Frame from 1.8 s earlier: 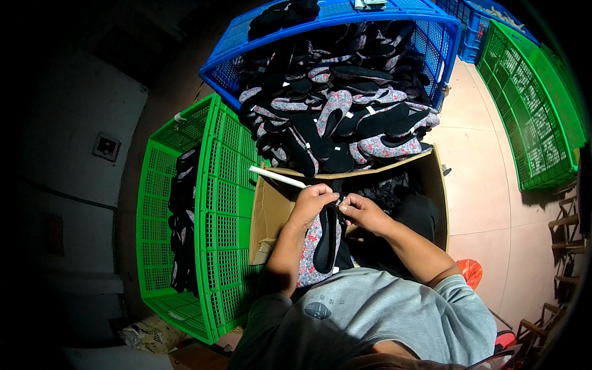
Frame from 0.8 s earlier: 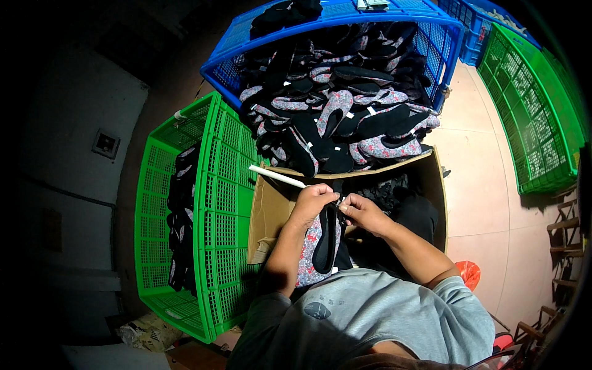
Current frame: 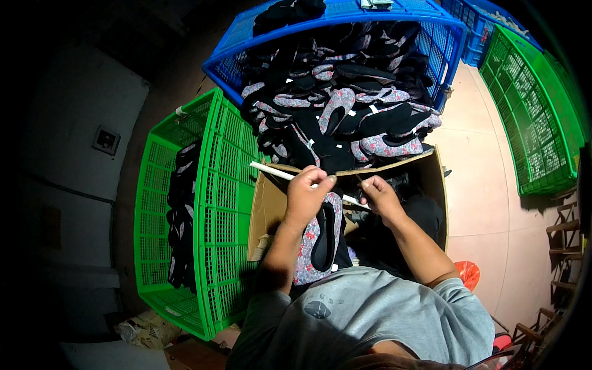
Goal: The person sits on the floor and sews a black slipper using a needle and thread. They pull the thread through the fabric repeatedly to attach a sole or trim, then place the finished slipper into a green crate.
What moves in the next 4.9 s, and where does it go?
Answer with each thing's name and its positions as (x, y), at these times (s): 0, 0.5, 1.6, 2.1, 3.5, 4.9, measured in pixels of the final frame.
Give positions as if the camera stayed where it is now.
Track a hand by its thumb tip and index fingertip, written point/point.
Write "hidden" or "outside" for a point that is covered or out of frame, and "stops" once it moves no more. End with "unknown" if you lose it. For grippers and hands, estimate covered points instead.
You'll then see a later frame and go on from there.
small scissors: (362, 186) (375, 170) (336, 211) (335, 211) (345, 199) (345, 201)
left hand: (334, 181)/(329, 185) (320, 212)/(324, 199) (317, 210)/(321, 203) (319, 210)/(323, 203) (323, 217)/(318, 193) (321, 217)/(324, 201)
right hand: (363, 181)/(362, 185) (378, 171)/(373, 174) (336, 217)/(339, 212) (336, 213)/(338, 211) (348, 214)/(342, 190) (344, 215)/(339, 190)

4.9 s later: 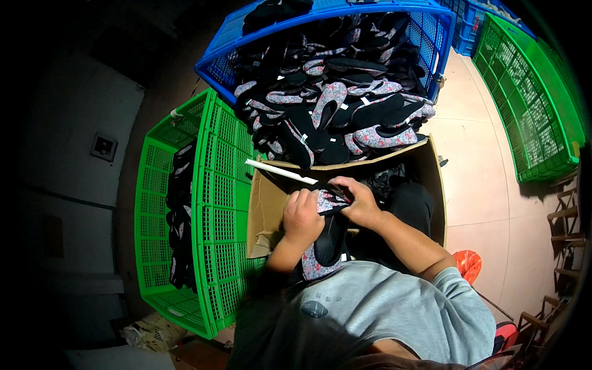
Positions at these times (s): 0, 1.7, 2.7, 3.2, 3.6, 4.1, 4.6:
left hand: (315, 210)/(317, 193) (311, 213)/(311, 199) (320, 211)/(336, 207) (315, 208)/(313, 217) (320, 213)/(320, 202) (314, 198)/(315, 187) (311, 198)/(316, 193)
right hand: (339, 206)/(331, 182) (338, 209)/(331, 189) (326, 207)/(318, 198) (328, 197)/(326, 189) (329, 198)/(334, 184) (326, 205)/(329, 184) (328, 198)/(325, 189)

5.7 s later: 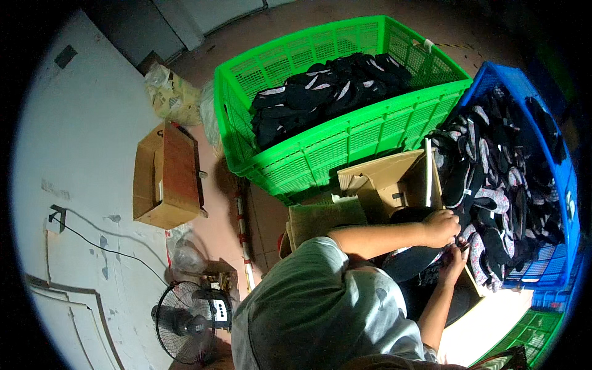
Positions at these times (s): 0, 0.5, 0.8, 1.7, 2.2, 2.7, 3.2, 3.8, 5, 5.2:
black and floral slipper: (413, 260) (415, 263) (415, 269) (438, 266) (440, 261) (441, 262) (401, 261) (418, 257) stops
left hand: (451, 241)/(451, 235) (453, 240)/(453, 235) (457, 249)/(456, 241) (464, 253)/(464, 243) (467, 255)/(466, 233) (472, 254)/(470, 233) (444, 244)/(438, 242) (445, 238)/(440, 235) (445, 232)/(441, 230) (445, 231)/(441, 230)
right hand: (454, 245)/(459, 238) (455, 247)/(460, 241) (457, 252)/(460, 244) (467, 259)/(467, 260) (468, 253)/(468, 254) (465, 248)/(462, 247) (441, 253)/(444, 249) (449, 265)/(454, 259) (439, 250)/(448, 248) (440, 250)/(448, 248)

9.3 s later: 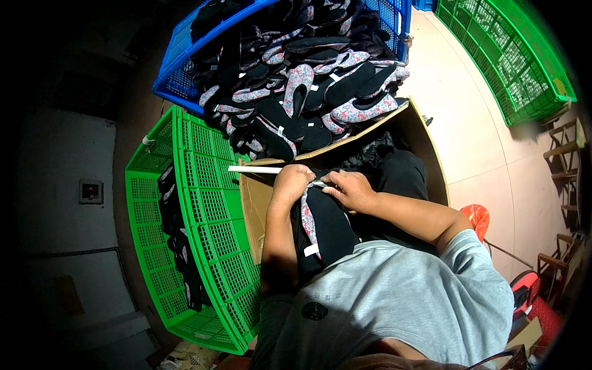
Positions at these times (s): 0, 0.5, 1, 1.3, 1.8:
small scissors: (322, 184) (324, 181) (333, 184) (334, 186) (335, 201)
left hand: (311, 175)/(309, 181) (312, 176)/(309, 180) (307, 196)/(304, 191) (295, 209)/(293, 205) (286, 228)/(286, 223)
right hand: (326, 191)/(327, 181) (326, 187)/(327, 178) (327, 197)/(329, 180) (325, 202)/(331, 187) (327, 218)/(328, 205)

